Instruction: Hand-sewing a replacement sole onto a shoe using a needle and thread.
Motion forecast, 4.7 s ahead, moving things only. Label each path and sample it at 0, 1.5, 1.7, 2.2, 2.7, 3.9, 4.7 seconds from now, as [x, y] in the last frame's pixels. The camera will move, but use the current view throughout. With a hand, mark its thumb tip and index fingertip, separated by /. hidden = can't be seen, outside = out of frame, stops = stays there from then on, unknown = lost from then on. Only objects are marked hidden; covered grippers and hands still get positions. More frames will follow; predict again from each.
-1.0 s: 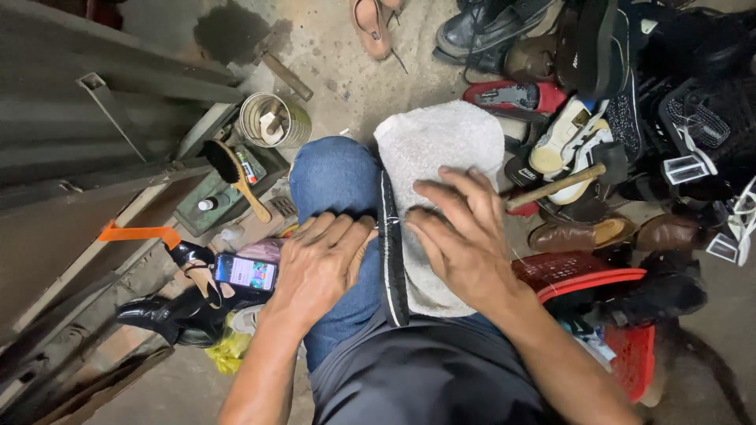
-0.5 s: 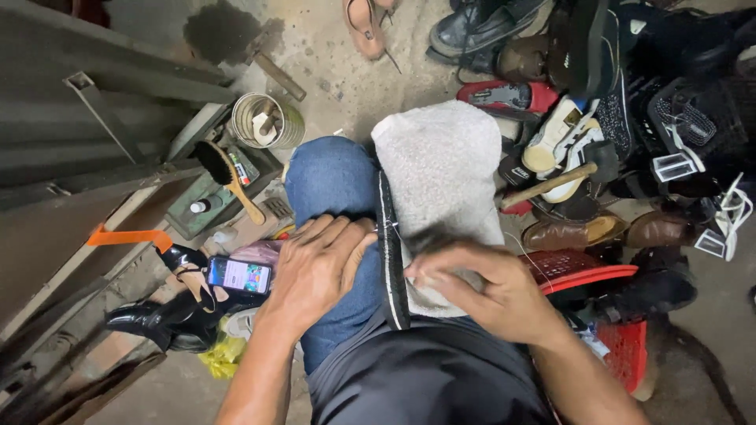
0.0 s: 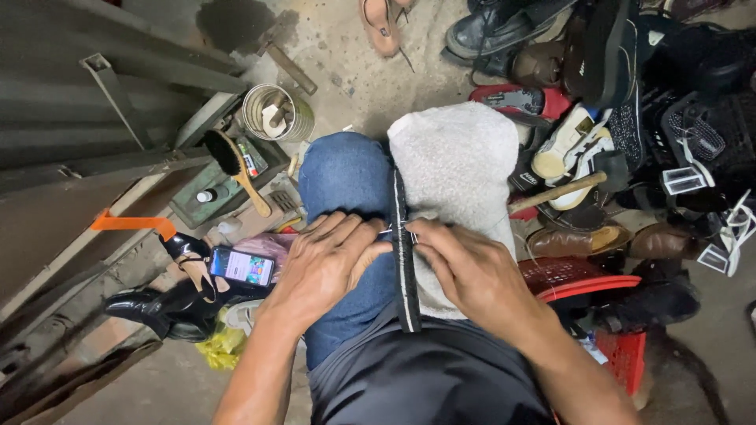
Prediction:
black shoe sole with white edge stripe: [404, 251] [413, 246] [428, 246] [430, 247] [427, 248] [392, 260] [392, 260]
stitching awl needle: [385, 231] [372, 266] [391, 277] [383, 243] [381, 269] [182, 274] hidden
white sewing thread: [408, 233] [380, 235] [396, 246] [398, 231] [404, 241] [344, 241] [351, 243]
left hand: [388, 245]/[384, 233] [392, 261]/[396, 253] [396, 280]/[399, 275] [401, 245]/[390, 235] [395, 267]/[388, 274] [199, 268]/[183, 272] [237, 250]/[226, 238]
right hand: [421, 248]/[407, 228] [402, 326]/[430, 243] [436, 311]/[444, 245] [444, 311]/[446, 256] [442, 315]/[443, 255] [527, 226]/[542, 208] [394, 361]/[401, 248]

